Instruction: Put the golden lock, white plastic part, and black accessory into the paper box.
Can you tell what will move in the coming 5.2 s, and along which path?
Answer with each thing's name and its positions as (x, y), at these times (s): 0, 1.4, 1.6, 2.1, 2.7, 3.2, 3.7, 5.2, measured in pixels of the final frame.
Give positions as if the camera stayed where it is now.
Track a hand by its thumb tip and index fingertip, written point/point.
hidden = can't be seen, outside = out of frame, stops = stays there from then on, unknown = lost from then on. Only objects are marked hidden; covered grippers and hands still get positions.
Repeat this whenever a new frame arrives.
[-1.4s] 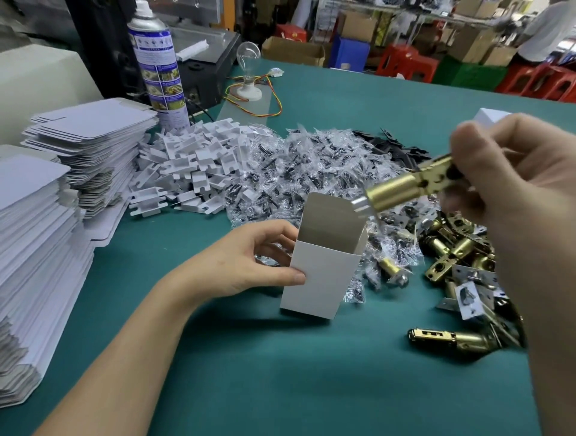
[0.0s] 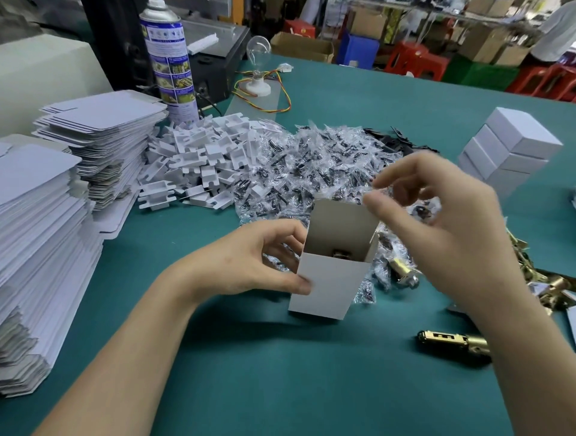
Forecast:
white paper box: (333, 268) (329, 277) (327, 281) (331, 275) (331, 275) (329, 279) (334, 273) (324, 274)
golden lock latch: (341, 255) (335, 269) (336, 267) (334, 268) (333, 268) (332, 274) (339, 265) (336, 256)
small clear bag of screws: hidden (408, 209) (343, 233) (424, 197) hidden hidden hidden hidden
white plastic part: hidden hidden hidden hidden hidden hidden (264, 136) (324, 237)
left hand: (309, 286)/(309, 253) (305, 304)/(325, 268) (305, 302)/(319, 268) (305, 305)/(307, 273) (304, 306)/(330, 276) (299, 301)/(324, 279) (303, 291)/(322, 272) (305, 295)/(323, 267)
right hand: (368, 194)/(374, 196) (414, 205)/(416, 168) (342, 232)/(341, 213) (431, 183)/(430, 163) (339, 198)/(337, 176) (245, 166)/(238, 153) (267, 128)/(272, 137) (317, 232)/(338, 231)

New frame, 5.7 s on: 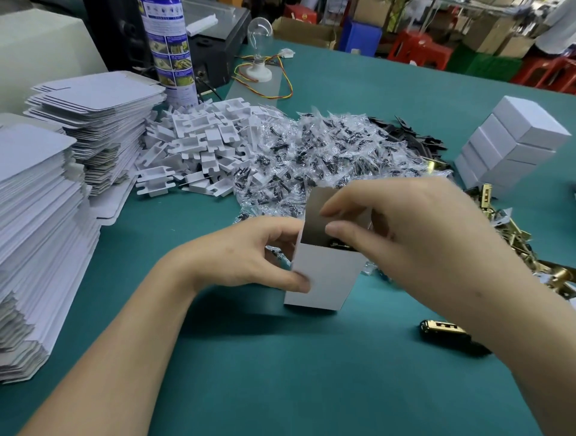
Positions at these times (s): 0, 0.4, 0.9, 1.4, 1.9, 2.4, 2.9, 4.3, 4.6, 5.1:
white paper box: (326, 263) (333, 252) (337, 253) (338, 253) (338, 252) (338, 251) (339, 251) (336, 260) (335, 262) (329, 262)
black metal plate: hidden hidden hidden hidden hidden hidden hidden (351, 213) (339, 230) (324, 235)
left hand: (310, 284)/(330, 254) (315, 273)/(333, 246) (316, 275)/(334, 249) (318, 278)/(335, 252) (320, 276)/(338, 248) (320, 275)/(340, 245) (320, 276)/(341, 242) (315, 284)/(333, 252) stops
right hand: (329, 225)/(319, 214) (431, 128)/(421, 145) (417, 138)/(421, 152) (410, 153)/(423, 159) (419, 132)/(421, 141) (412, 135)/(420, 134) (414, 142)/(408, 146) (370, 206)/(352, 192) (350, 225)/(330, 221) (334, 227)/(321, 227)

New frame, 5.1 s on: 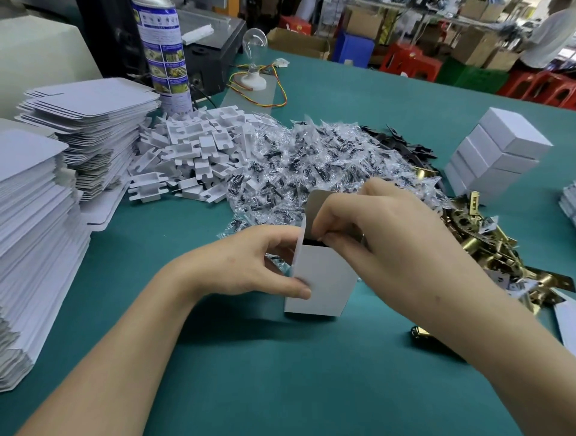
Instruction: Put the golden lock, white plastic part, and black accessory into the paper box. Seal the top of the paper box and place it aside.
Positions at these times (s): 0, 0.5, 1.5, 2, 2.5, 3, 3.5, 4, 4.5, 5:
small clear bag of screws: hidden hidden (327, 216) (319, 241) (310, 234) (313, 240) (313, 238) (313, 232) (313, 228) hidden
left hand: (309, 289)/(326, 259) (308, 291)/(329, 259) (307, 291)/(330, 257) (308, 288)/(328, 258) (309, 292)/(328, 264) (315, 290)/(328, 263) (313, 292)/(331, 262) (310, 291)/(329, 264) (314, 267)/(322, 239) (313, 251)/(322, 210)
right hand: (325, 233)/(312, 233) (355, 173)/(356, 176) (346, 212)/(342, 209) (325, 233)/(322, 237) (303, 237)/(299, 241) (316, 259)/(307, 242) (312, 273)/(304, 245) (304, 290)/(300, 257) (375, 230)/(392, 197) (357, 248)/(361, 230)

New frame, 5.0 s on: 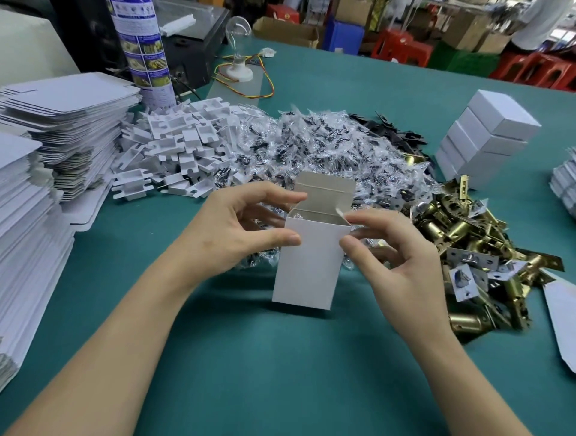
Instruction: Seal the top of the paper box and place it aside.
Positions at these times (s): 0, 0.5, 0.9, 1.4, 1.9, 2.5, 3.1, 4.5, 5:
white paper box: (312, 250) (311, 256) (302, 232) (301, 234) (305, 232) (306, 236) (306, 236) (283, 205) (298, 190)
left hand: (299, 242)/(306, 199) (302, 240)/(305, 234) (285, 206)/(277, 172) (287, 212)/(282, 202) (291, 200)/(294, 195) (295, 217)/(299, 201) (292, 227)/(296, 199) (247, 179)/(255, 170) (246, 175)/(257, 174)
right hand: (344, 236)/(347, 218) (347, 244)/(348, 245) (324, 210)/(326, 205) (322, 212)/(325, 203) (327, 207)/(318, 201) (327, 218)/(317, 210) (329, 218)/(317, 208) (298, 256)/(310, 201) (287, 229)/(312, 192)

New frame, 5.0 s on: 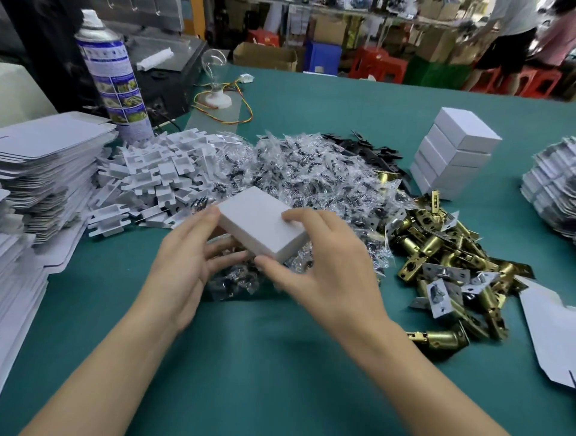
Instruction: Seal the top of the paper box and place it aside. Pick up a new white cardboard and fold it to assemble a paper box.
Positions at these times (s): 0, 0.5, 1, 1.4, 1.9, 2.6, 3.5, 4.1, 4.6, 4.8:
white paper box: (263, 225) (417, 114) (478, 114) (475, 112) (475, 114) stops
left hand: (218, 209)/(230, 205) (226, 211)/(243, 198) (245, 232)/(262, 219) (254, 238)/(270, 230) (258, 242)/(273, 238) (227, 222)/(236, 217) (68, 149)/(70, 138) (74, 145)/(68, 129) (67, 142)/(63, 145) (50, 139)/(61, 137)
right hand: (259, 260)/(283, 221) (420, 117)/(437, 122) (468, 114)/(495, 112) (459, 122)/(494, 114) (456, 128)/(493, 116) (257, 237)/(261, 231) (247, 250)/(251, 230) (247, 251)/(252, 232) (240, 260)/(248, 232) (227, 287)/(237, 236)

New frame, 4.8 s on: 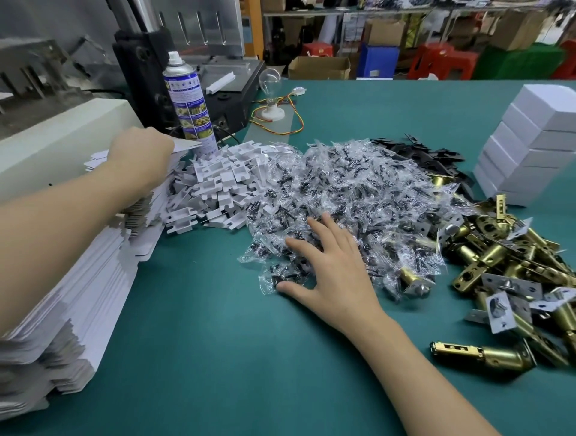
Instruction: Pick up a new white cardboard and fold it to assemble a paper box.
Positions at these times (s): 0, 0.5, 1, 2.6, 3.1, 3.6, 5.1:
flat white cardboard box blank: (148, 147) (213, 69) (326, 223) (322, 265) (307, 271) (297, 278) (315, 249)
left hand: (144, 155)/(151, 153) (200, 85)/(196, 74) (303, 230)/(301, 201) (336, 255)/(343, 238) unknown
right hand: (275, 282)/(285, 236) (277, 270)/(287, 235) (355, 215)/(333, 226) (333, 219)/(344, 179) (333, 224)/(353, 221) (329, 255)/(336, 253) (323, 238)/(330, 236)

